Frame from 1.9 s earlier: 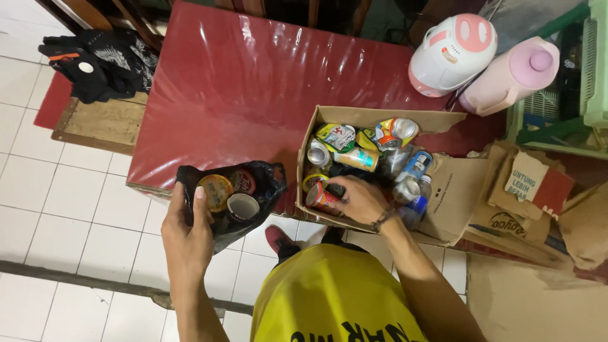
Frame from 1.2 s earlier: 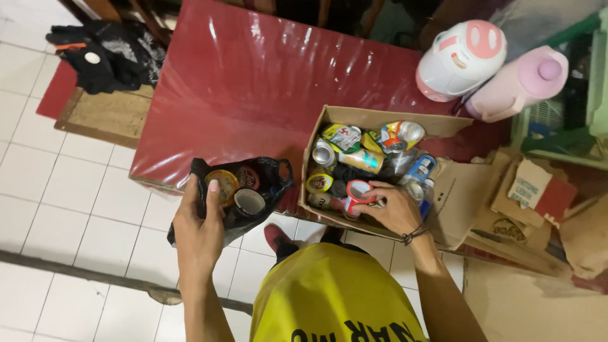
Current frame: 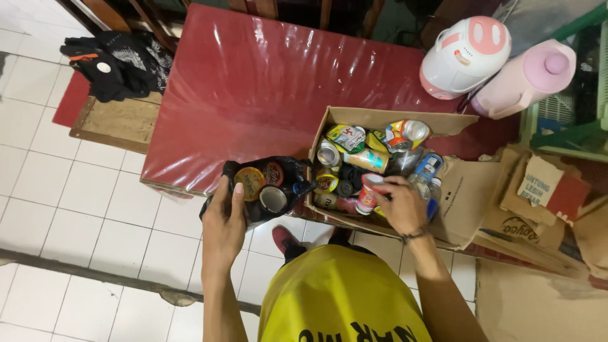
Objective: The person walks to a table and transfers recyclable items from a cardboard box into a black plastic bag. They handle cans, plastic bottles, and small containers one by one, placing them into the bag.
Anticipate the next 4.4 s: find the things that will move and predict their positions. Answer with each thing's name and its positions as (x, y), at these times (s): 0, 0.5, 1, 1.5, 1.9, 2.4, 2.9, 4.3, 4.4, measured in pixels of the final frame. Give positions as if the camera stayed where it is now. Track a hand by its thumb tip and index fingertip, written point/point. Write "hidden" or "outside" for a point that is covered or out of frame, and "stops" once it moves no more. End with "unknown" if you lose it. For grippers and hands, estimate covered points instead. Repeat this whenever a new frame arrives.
black plastic bag: (258, 190) (263, 193) (252, 201) (253, 206) (254, 209) (254, 209) (252, 214) (246, 199) (249, 203)
red plastic cup: (370, 193) (295, 180) (280, 210) (289, 210) (293, 212) (292, 213) (291, 212) (261, 209) (265, 214)
left hand: (239, 186)/(231, 173) (233, 187)/(236, 174) (248, 190)/(242, 167) (259, 196)/(253, 175) (272, 198)/(261, 171) (262, 199)/(260, 178) (266, 201)/(269, 183) (233, 203)/(217, 194) (233, 202)/(216, 190)
right hand: (371, 194)/(374, 187) (302, 200)/(303, 186) (291, 230)/(291, 211) (292, 229)/(302, 190) (283, 233)/(296, 191) (288, 232)/(291, 205) (288, 224)/(289, 196) (333, 183)/(342, 184) (341, 183)/(348, 183)

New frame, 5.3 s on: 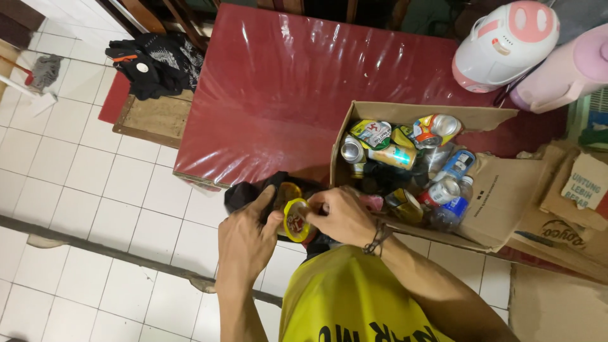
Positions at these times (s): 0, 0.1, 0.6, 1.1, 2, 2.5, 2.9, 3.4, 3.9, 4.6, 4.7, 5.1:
black plastic bag: (271, 199) (273, 197) (262, 190) (281, 196) (279, 206) (267, 190) (280, 220) (278, 216) (261, 203) (269, 207) (266, 208) (263, 207)
red plastic cup: hidden hidden hidden (294, 213) (280, 216) (273, 204) (280, 227) (278, 224) (263, 211) (271, 215) (269, 218) (265, 217)
yellow-rimmed plastic cup: (297, 220) (294, 219) (278, 216) (259, 212) (251, 206) (236, 198) (249, 222) (246, 223) (238, 219) (244, 223) stops
pink and white bottle with red cap: (366, 200) (366, 200) (366, 200) (366, 200) (366, 200) (366, 200) (366, 200) (366, 200) (366, 200) (349, 195) (347, 195) (340, 193)
left hand: (289, 207)/(269, 187) (291, 208)/(273, 189) (313, 216)/(288, 196) (261, 199)/(245, 180) (261, 217)/(229, 192) (239, 202)/(226, 188) (230, 205)/(233, 204) (228, 214)/(241, 208) (225, 209)/(235, 213) (231, 209)/(240, 207) (230, 211)/(240, 213) (230, 209)/(239, 221)
right hand: (307, 214)/(310, 209) (307, 215)/(310, 215) (300, 222)/(310, 212) (326, 199)/(345, 197) (334, 190)/(337, 205) (339, 185)/(341, 199) (330, 195)/(331, 208) (331, 217)/(334, 222) (385, 193)/(393, 189) (345, 192)/(349, 190) (347, 192)/(349, 189) (353, 189)/(360, 188)

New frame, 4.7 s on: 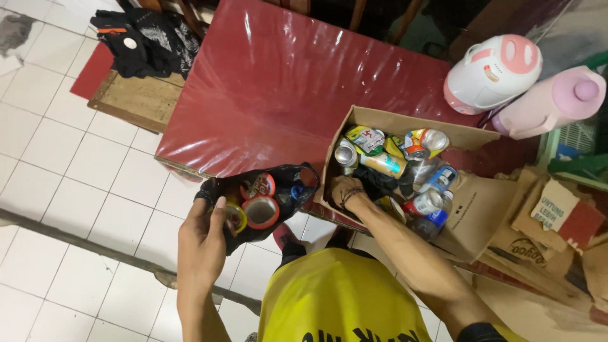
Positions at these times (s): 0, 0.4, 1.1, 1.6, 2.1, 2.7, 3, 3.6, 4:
black plastic bag: (258, 201) (256, 200) (272, 198) (264, 203) (292, 208) (273, 210) (275, 203) (278, 205) (280, 201)
red plastic cup: (260, 211) (257, 210) (274, 206) (304, 226) (301, 221) (279, 220) (277, 221) (283, 217) (281, 214)
yellow-rimmed plastic cup: (232, 218) (232, 216) (248, 208) (256, 214) (265, 220) (249, 219) hidden hidden hidden
pink and white bottle with red cap: (338, 195) (334, 194) (401, 168) (309, 197) (293, 193) (274, 193) (269, 193) stops
left hand: (222, 200)/(231, 203) (222, 198)/(229, 212) (238, 184)/(248, 203) (290, 201)/(289, 215) (251, 192)/(259, 212) (236, 194)/(244, 218) (270, 202)/(244, 196) (279, 196)/(256, 187) (269, 190)/(257, 188)
right hand: (334, 195)/(335, 192) (339, 193)/(346, 193) (403, 185)/(415, 153) (312, 212)/(307, 183) (327, 195)/(343, 167) (332, 188)/(328, 193) (325, 190)/(321, 199) (316, 203)/(315, 212) (319, 201)/(317, 208)

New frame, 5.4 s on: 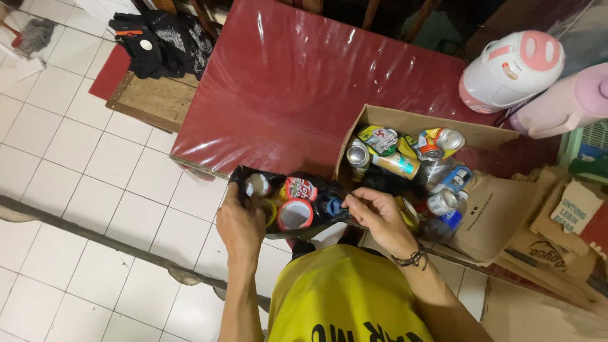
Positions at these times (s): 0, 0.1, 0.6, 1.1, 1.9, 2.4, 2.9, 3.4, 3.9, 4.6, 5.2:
black plastic bag: (288, 201) (290, 202) (268, 211) (268, 204) (255, 206) (266, 207) (288, 202) (286, 200) (281, 166) (304, 155) (282, 159)
red plastic cup: (295, 215) (296, 215) (272, 223) (278, 211) (265, 216) (275, 217) (296, 213) (296, 211) (296, 171) (315, 162) (296, 178)
yellow-rimmed plastic cup: (266, 211) (267, 212) (248, 221) (250, 216) (239, 223) (248, 223) (269, 215) (272, 212) (272, 182) (292, 173) (274, 180)
pink and white bottle with red cap: (257, 186) (258, 186) (236, 195) (232, 191) (219, 199) (231, 197) (254, 186) (256, 185) (248, 160) (275, 149) hidden
small bottle with yellow cap: hidden hidden hidden hidden hidden (357, 183) (371, 192) (391, 196) (402, 203) (406, 187) (303, 162)
left hand: (250, 195)/(245, 185) (257, 196)/(248, 183) (241, 197)/(241, 200) (237, 195)/(237, 195) (227, 202)/(223, 199) (237, 202)/(236, 199) (261, 192)/(259, 192) (268, 189)/(260, 191) (260, 164)/(236, 149) (285, 155)/(279, 151) (268, 166)/(269, 161)
right hand: (351, 199)/(346, 209) (351, 198)/(346, 207) (382, 184)/(383, 179) (355, 188)/(361, 180) (358, 187)/(358, 191) (350, 198)/(351, 193) (372, 197)/(369, 192) (402, 207)/(401, 203) (408, 222)/(412, 201) (414, 205)/(424, 182) (312, 175)/(317, 145)

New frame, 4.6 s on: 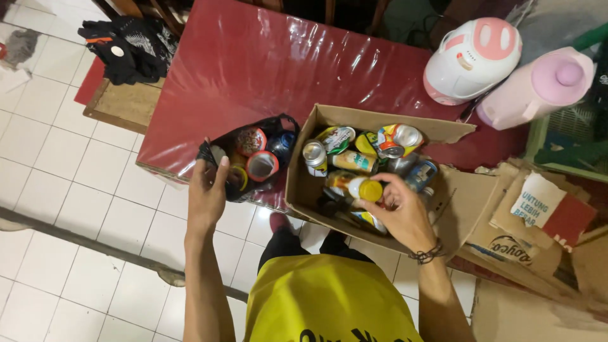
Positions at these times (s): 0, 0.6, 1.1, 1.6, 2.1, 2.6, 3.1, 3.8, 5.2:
black plastic bag: (249, 159) (227, 164) (219, 162) (216, 163) (223, 168) (225, 168) (234, 172) (224, 176) (235, 167)
red plastic cup: (261, 165) (241, 183) (235, 181) (228, 179) (230, 185) (229, 186) (230, 192) (221, 197) hidden
yellow-rimmed plastic cup: (237, 178) (219, 186) hidden hidden hidden hidden (211, 183) (200, 181) (220, 183)
small bottle with yellow cap: (353, 186) (236, 168) (217, 172) (234, 153) (230, 162) (226, 163) (229, 171) (226, 172) (238, 165)
left hand: (225, 161)/(223, 156) (211, 173)/(215, 167) (205, 171)/(201, 146) (201, 167)/(199, 143) (202, 164)/(198, 139) (199, 162)/(197, 140) (202, 166)/(210, 168) (186, 167)/(189, 178) (203, 175)/(205, 171)
right hand: (361, 205)/(372, 180) (245, 181)/(248, 150) (223, 185)/(222, 154) (250, 162)/(260, 142) (242, 175)/(267, 163) (252, 184)/(254, 166) (289, 162)/(284, 174) (273, 158)/(273, 167) (401, 201)/(405, 192)

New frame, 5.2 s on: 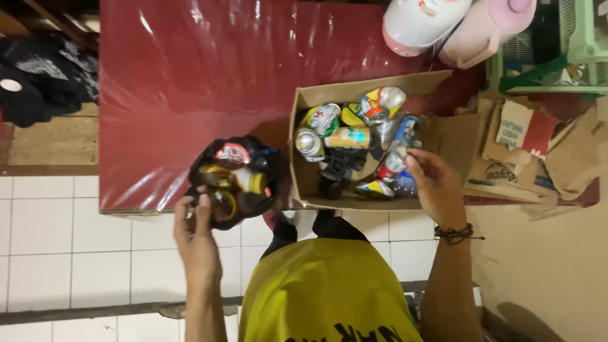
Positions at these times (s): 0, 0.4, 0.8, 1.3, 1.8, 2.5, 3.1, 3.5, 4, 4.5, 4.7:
black plastic bag: (234, 181) (241, 184) (241, 201) (234, 209) (242, 208) (244, 203) (249, 227) (229, 228) (239, 239) (221, 241) (204, 256)
yellow-rimmed plastic cup: (223, 203) (232, 206) (237, 228) (225, 235) (229, 231) (227, 229) hidden hidden hidden hidden hidden
small bottle with yellow cap: (236, 178) (251, 181) (249, 198) (243, 206) (250, 204) (246, 199) (243, 216) (241, 227) (247, 230) (234, 226) (226, 241)
orange and white plastic cup: hidden hidden hidden (334, 114) (329, 125) (342, 120) (245, 226) (215, 244) (221, 250) (199, 248) (184, 269)
gold and teal can: (348, 138) (348, 138) (339, 136) (352, 169) (350, 175) stops
left hand: (203, 201)/(201, 196) (197, 205)/(199, 194) (195, 231)/(196, 219) (186, 237)/(185, 222) (194, 231)/(193, 215) (196, 224)/(210, 217) (225, 228)/(229, 242) (210, 247)/(185, 254) (209, 247)/(195, 246) (174, 268)/(159, 255) (155, 290)/(131, 276)
right hand: (410, 163)/(408, 154) (395, 178)/(397, 169) (344, 154)/(344, 103) (343, 150)/(351, 113) (329, 135)/(328, 116) (365, 141)/(365, 118) (262, 254)/(266, 221) (265, 206)/(286, 156) (285, 205)/(290, 217) (282, 188)/(284, 203) (275, 224)/(279, 232)

